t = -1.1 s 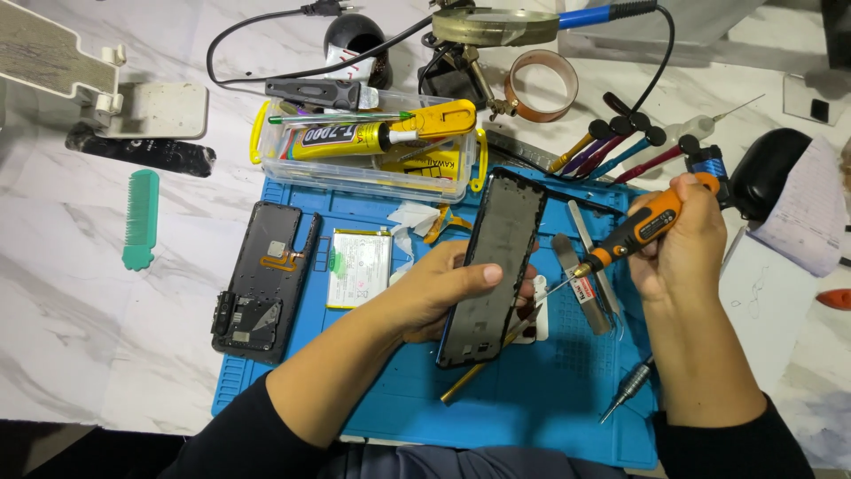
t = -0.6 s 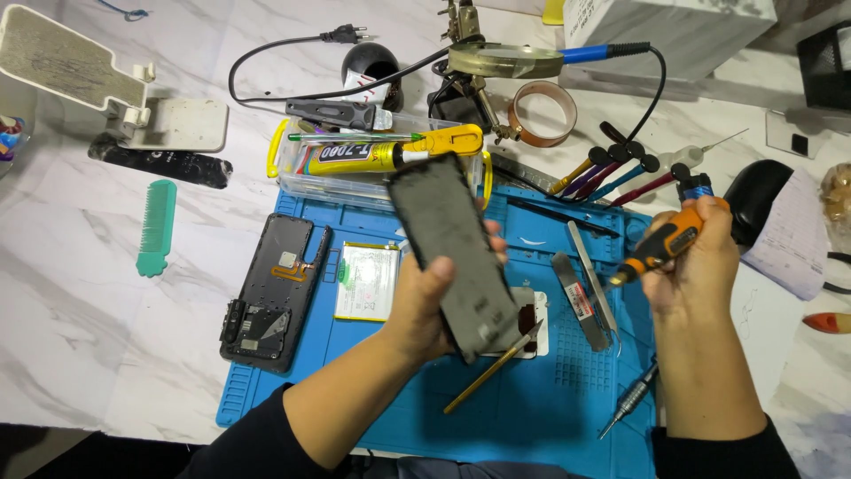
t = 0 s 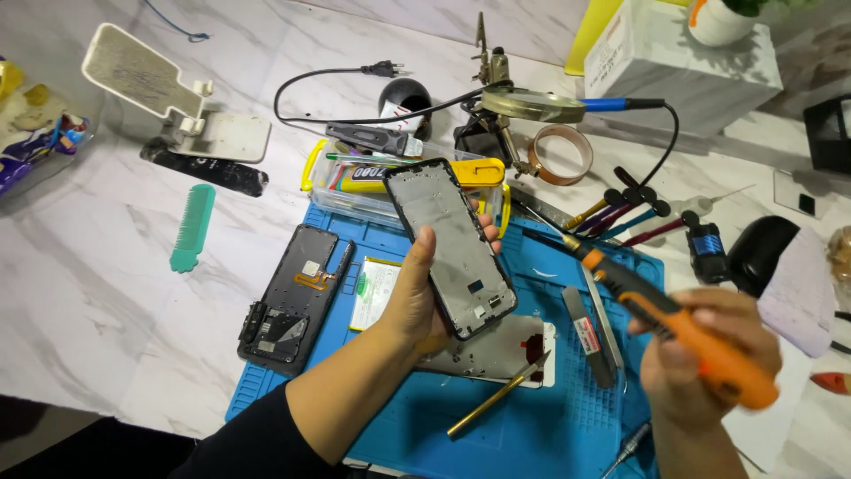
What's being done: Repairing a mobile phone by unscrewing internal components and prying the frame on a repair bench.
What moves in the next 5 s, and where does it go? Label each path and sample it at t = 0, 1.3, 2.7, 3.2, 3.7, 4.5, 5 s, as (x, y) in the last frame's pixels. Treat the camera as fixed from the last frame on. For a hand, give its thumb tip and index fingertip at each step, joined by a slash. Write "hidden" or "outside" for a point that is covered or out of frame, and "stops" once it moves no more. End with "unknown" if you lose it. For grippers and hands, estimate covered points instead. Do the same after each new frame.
black phone frame with grey inner plate: (449, 247) (443, 244) (406, 219) stops
orange and black electric rotary tool: (669, 319) (566, 381) (527, 334) (512, 344) (510, 343) (515, 332) (515, 332)
left hand: (426, 231)/(473, 205) (430, 241)/(474, 204) (398, 219)/(437, 179) (380, 210)/(433, 173) (375, 211)/(442, 181) (381, 211)/(437, 178) (385, 213)/(439, 182)
right hand: (672, 339)/(706, 320) (553, 422)/(587, 394) (550, 389)/(526, 307) (527, 401)/(521, 309) (521, 395)/(519, 307) (519, 368)/(526, 300) (519, 366)/(524, 299)

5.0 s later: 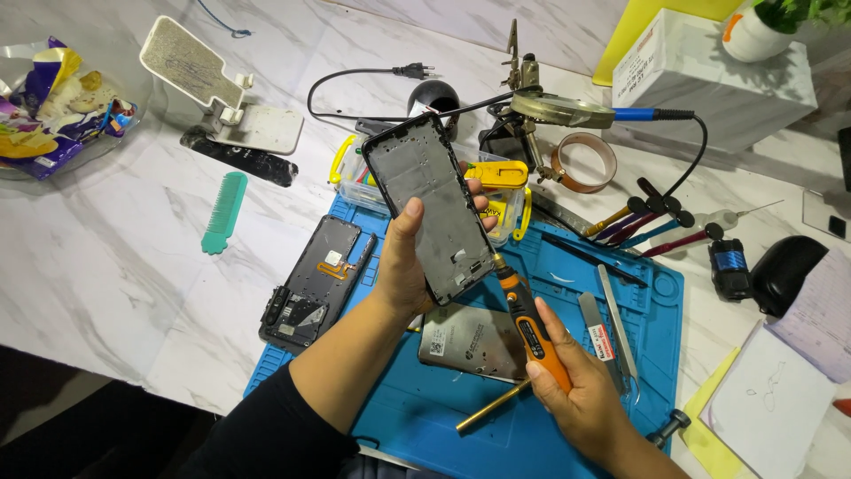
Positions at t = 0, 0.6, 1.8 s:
right hand: (534, 365)/(542, 301) (533, 370)/(542, 299) (528, 402)/(532, 303)

